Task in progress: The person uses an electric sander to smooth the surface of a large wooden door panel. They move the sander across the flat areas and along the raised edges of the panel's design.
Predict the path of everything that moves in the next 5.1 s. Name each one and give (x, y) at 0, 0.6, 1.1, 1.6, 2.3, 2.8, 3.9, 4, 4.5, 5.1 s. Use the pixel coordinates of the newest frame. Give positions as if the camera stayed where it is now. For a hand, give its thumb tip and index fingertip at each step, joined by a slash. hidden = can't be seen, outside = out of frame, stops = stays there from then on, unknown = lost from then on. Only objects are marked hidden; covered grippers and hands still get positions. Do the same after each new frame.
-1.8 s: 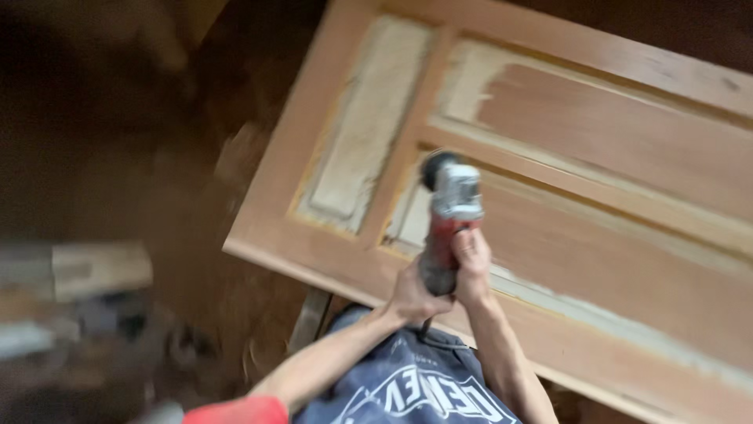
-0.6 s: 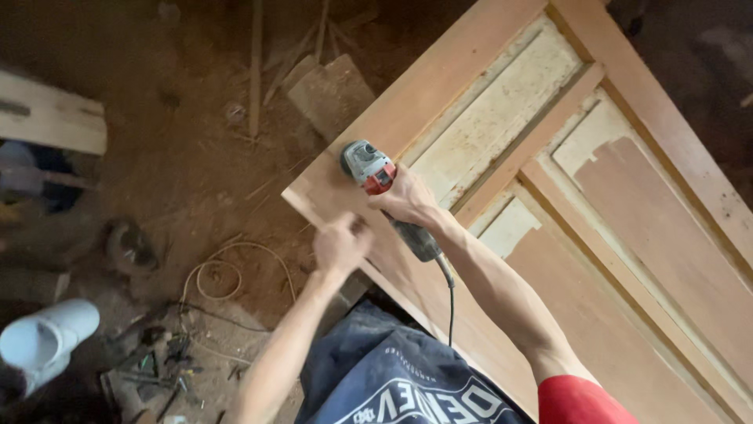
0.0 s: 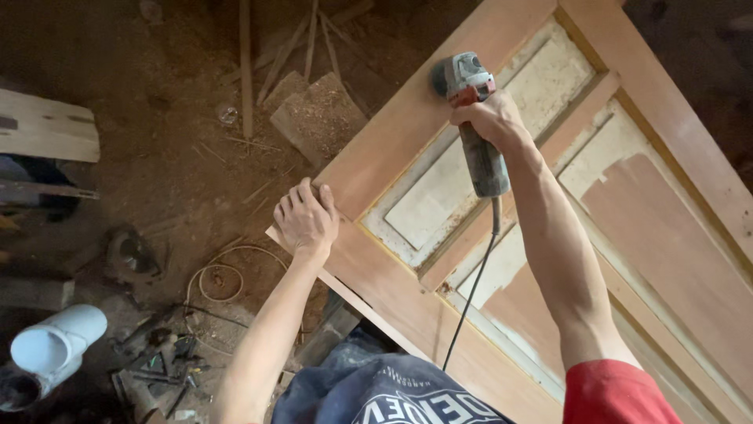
gray and red corded sander: (475, 118) (379, 190) (359, 207) (394, 172) (488, 75) (467, 111) (566, 5) (537, 23) outside (582, 17)
left hand: (326, 188)/(307, 179) (292, 196)/(273, 183) (292, 198)/(271, 186) (334, 193)/(301, 170) (392, 146)/(360, 120) (415, 124)/(386, 98) (459, 82)/(426, 56) (458, 84)/(424, 60) (459, 85)/(426, 59) (454, 79)/(430, 57)
right hand: (456, 115)/(459, 104) (361, 201)/(366, 178) (337, 223)/(347, 195) (377, 182)/(381, 161) (469, 73)/(471, 65) (453, 112)/(467, 105) outside (517, 22)/(517, 10) outside (563, 12)/(566, 3)

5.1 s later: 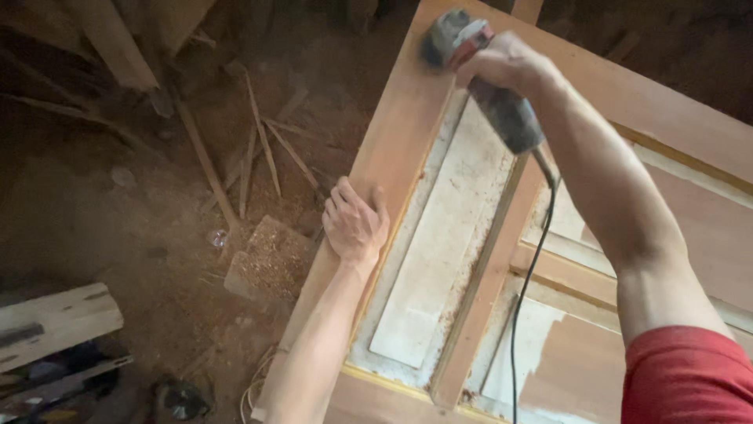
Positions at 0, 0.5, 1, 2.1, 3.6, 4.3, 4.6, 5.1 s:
gray and red corded sander: (484, 77) (456, 154) (498, 109) (475, 108) (440, 151) (473, 105) (439, 175) (446, 201)
left hand: (377, 190)/(344, 180) (379, 192)/(343, 181) (380, 189)/(342, 179) (375, 189)/(342, 180) (370, 191)/(344, 177) (374, 189)/(344, 179) (365, 195)/(338, 177) (358, 262)/(323, 245)
right hand: (460, 81)/(460, 67) (438, 170)/(442, 153) (475, 122)/(470, 106) (448, 118)/(440, 103) (424, 162)/(425, 145) (451, 115)/(455, 101) (424, 189)/(424, 167) (430, 214)/(430, 199)

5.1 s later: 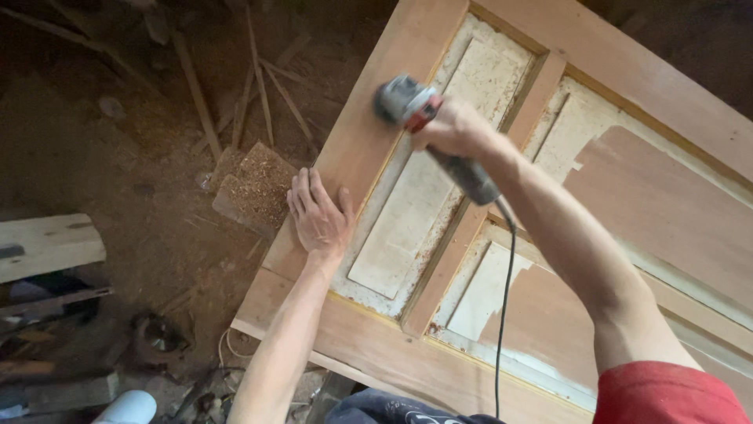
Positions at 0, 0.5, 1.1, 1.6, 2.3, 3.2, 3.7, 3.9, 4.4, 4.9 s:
gray and red corded sander: (435, 134) (421, 161) (354, 296) (381, 247) (353, 255) (403, 153) (345, 218) (390, 260) (481, 382) (492, 335)
left hand: (344, 190)/(311, 169) (337, 193)/(315, 173) (361, 310)/(354, 266) (389, 250)/(385, 219) (301, 267)/(296, 247) (317, 254)/(273, 242) (307, 259)/(270, 245) (303, 270)/(271, 254) (361, 309)/(341, 287) (364, 310)/(341, 291)
right hand: (418, 145)/(419, 132) (402, 175)/(401, 160) (366, 297)/(357, 270) (384, 246)/(379, 218) (339, 272)/(339, 247) (377, 156)/(378, 143) (324, 223)/(334, 203) (371, 272)/(379, 251) (465, 396)/(469, 356) (473, 345)/(475, 320)

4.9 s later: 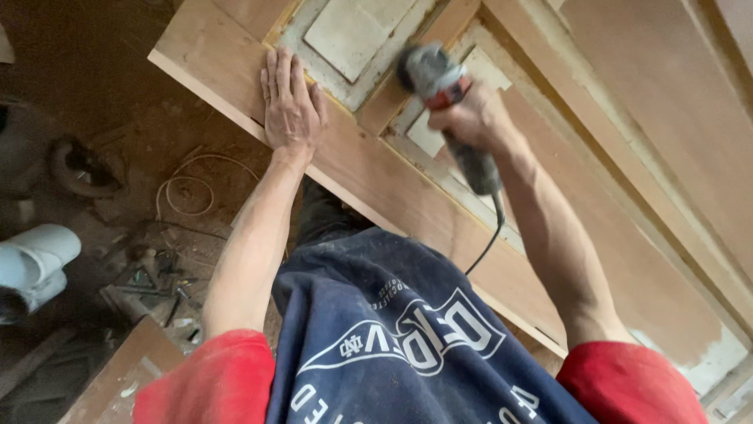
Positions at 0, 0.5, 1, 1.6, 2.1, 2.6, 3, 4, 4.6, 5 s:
gray and red corded sander: (454, 114) (413, 138) (418, 140) (408, 148) (474, 76) outside outside outside (510, 38) outside
left hand: (316, 84)/(293, 56) (315, 81)/(292, 52) (315, 81)/(293, 53) (317, 82)/(294, 52) (376, 57)/(350, 7) (442, 32)/outside (462, 20)/outside outside outside (471, 21)/outside
right hand: (432, 119)/(439, 100) (400, 149)/(409, 120) (396, 153)/(411, 119) (393, 162)/(410, 127) (453, 83)/(464, 57) outside outside outside (496, 41)/(513, 27) outside

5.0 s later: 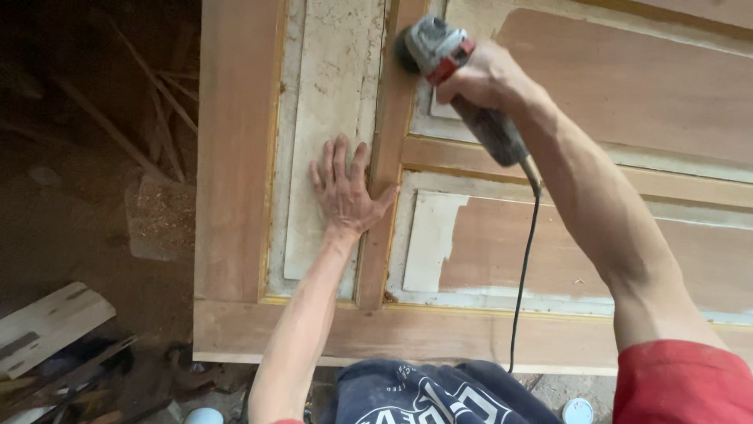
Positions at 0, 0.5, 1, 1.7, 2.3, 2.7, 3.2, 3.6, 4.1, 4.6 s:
gray and red corded sander: (464, 87) (481, 15) (462, 114) (484, 4) (466, 78) outside (437, 139) (418, 284) (413, 329) (433, 267)
left hand: (399, 187)/(363, 143) (394, 181)/(364, 142) (390, 181)/(363, 145) (391, 177)/(361, 142) (388, 182)/(359, 145) (390, 179)/(359, 143) (356, 173)/(338, 150) (329, 226)/(322, 226) (308, 264)/(304, 242) (343, 255)/(327, 236)
right hand: (442, 97)/(451, 83) (450, 26)/(455, 4) (445, 129)/(450, 99) (456, 12)/outside (446, 91)/(454, 73) (443, 5)/outside (420, 154)/(428, 136) (406, 303)/(411, 262) (401, 346)/(409, 305) (409, 278)/(416, 252)

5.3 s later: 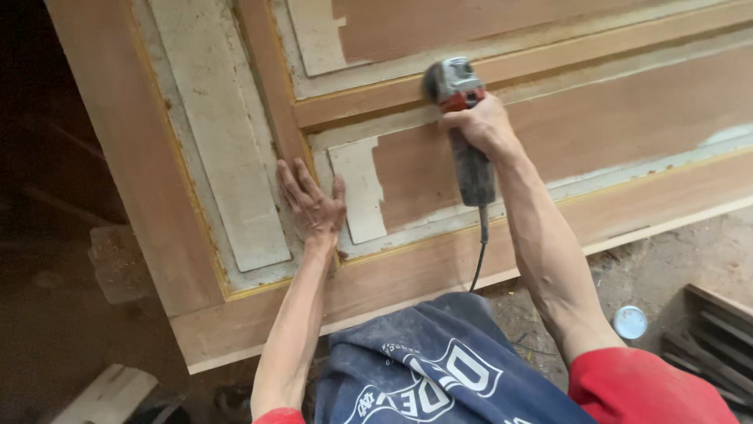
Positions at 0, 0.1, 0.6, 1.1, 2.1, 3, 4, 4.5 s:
gray and red corded sander: (465, 126) (464, 124) (352, 135) (333, 142) (333, 142) (590, 96) (551, 88) (564, 82)
left hand: (339, 177)/(294, 159) (342, 177)/(292, 159) (338, 179)/(285, 163) (334, 179)/(286, 163) (334, 179)/(286, 162) (502, 142)/(476, 111) (500, 125)/(480, 105) (502, 124)/(476, 103)
right hand: (442, 122)/(449, 106) (441, 121)/(445, 105) (332, 144)/(339, 123) (311, 151)/(317, 130) (312, 151)/(323, 129) (571, 97)/(575, 79) (538, 92)/(542, 69) (556, 88)/(564, 64)

